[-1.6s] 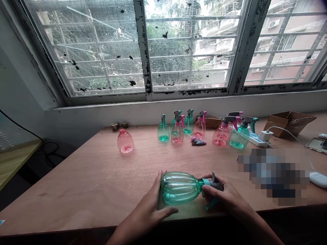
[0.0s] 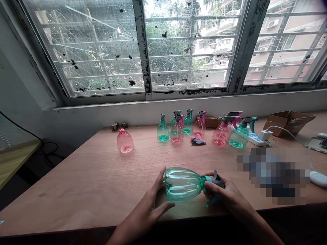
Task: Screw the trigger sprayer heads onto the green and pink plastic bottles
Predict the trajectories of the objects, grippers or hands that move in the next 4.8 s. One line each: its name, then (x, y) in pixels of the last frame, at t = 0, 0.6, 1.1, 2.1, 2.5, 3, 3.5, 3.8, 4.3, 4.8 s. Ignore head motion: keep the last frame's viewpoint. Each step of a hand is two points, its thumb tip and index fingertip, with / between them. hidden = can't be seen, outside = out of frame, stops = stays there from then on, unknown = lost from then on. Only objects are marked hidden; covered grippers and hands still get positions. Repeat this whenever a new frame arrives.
green plastic spray bottle: (189, 184) (188, 185) (188, 185) (189, 186) (189, 187) (189, 188) (191, 190) (192, 192) (179, 173) (164, 138)
left hand: (174, 206)/(164, 167) (176, 203)/(168, 170) (173, 202)/(165, 170) (173, 203)/(166, 169) (174, 205)/(166, 169) (174, 207)/(168, 171) (175, 211)/(168, 172) (175, 211)/(170, 175) (172, 205)/(155, 166) (171, 203)/(164, 170)
right hand: (205, 182)/(202, 178) (204, 183)/(201, 178) (204, 183)/(201, 178) (205, 183)/(201, 182) (205, 183)/(201, 183) (205, 184)/(201, 183) (206, 185)/(203, 181) (207, 182)/(205, 183) (203, 162)/(196, 157) (164, 127)/(164, 122)

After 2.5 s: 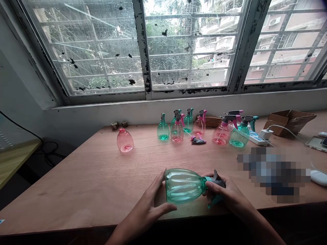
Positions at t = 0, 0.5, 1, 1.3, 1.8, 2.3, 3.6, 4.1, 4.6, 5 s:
green plastic spray bottle: (190, 186) (190, 187) (191, 190) (192, 191) (179, 173) (164, 137) stops
pink plastic bottle: (125, 141) (125, 141) (125, 141) (125, 141) (125, 141) (125, 141) (129, 152) (153, 178) (157, 177) (165, 179)
pink and grey trigger sprayer head: (198, 141) (198, 141) (198, 141) (198, 141) (198, 141) hidden (202, 156) (249, 197) (236, 196) (206, 180)
left hand: (174, 204)/(166, 168) (174, 206)/(168, 170) (175, 210)/(168, 171) (176, 210)/(170, 174) (172, 204)/(155, 165) (171, 202)/(164, 169) (137, 149)/(129, 142) (154, 185)/(146, 164) (157, 187)/(152, 165) (167, 193)/(154, 165)
right hand: (205, 182)/(201, 182) (205, 183)/(201, 182) (206, 184)/(203, 181) (208, 181)/(205, 182) (204, 161)/(197, 156) (164, 126)/(164, 121) (198, 156)/(198, 153) (253, 185)/(236, 190) (233, 188)/(224, 183) (199, 173)/(191, 172)

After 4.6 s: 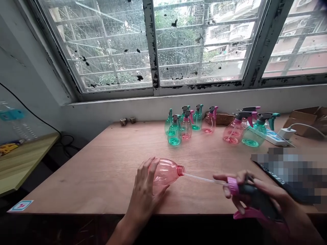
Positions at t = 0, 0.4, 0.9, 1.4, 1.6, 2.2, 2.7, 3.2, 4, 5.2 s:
pink plastic bottle: (166, 172) (174, 175) (180, 179) (185, 180) (186, 179) (186, 180) (185, 180) (186, 178) (187, 181) (187, 181)
pink and grey trigger sprayer head: (250, 197) (217, 178) (214, 184) (219, 180) stops
left hand: (165, 182)/(160, 160) (175, 188)/(163, 160) (178, 190)/(165, 162) (179, 193)/(169, 164) (179, 197)/(166, 160) (178, 199)/(164, 162) (178, 195)/(166, 162) (177, 195)/(167, 162) (177, 200)/(166, 162) (178, 202)/(167, 162)
right hand: (248, 189)/(237, 183) (210, 171)/(201, 169) (202, 185)/(202, 180) (208, 177)/(207, 175) (209, 179)/(207, 175) stops

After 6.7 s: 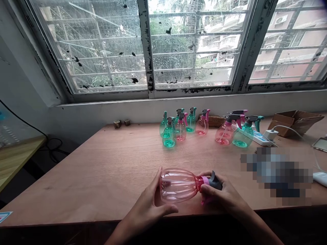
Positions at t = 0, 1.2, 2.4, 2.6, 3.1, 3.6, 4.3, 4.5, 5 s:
left hand: (176, 209)/(162, 166) (176, 206)/(164, 166) (174, 208)/(163, 166) (173, 204)/(162, 164) (173, 202)/(161, 164) (173, 203)/(160, 164) (175, 209)/(162, 167) stops

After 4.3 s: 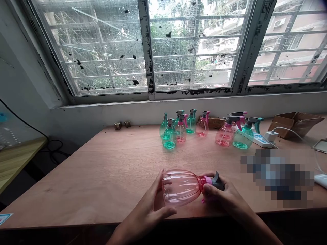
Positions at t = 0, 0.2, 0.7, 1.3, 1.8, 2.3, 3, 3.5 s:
left hand: (175, 211)/(162, 169) (174, 212)/(163, 168) (175, 212)/(164, 168) (174, 204)/(165, 167) (175, 208)/(160, 167) (173, 201)/(164, 168) stops

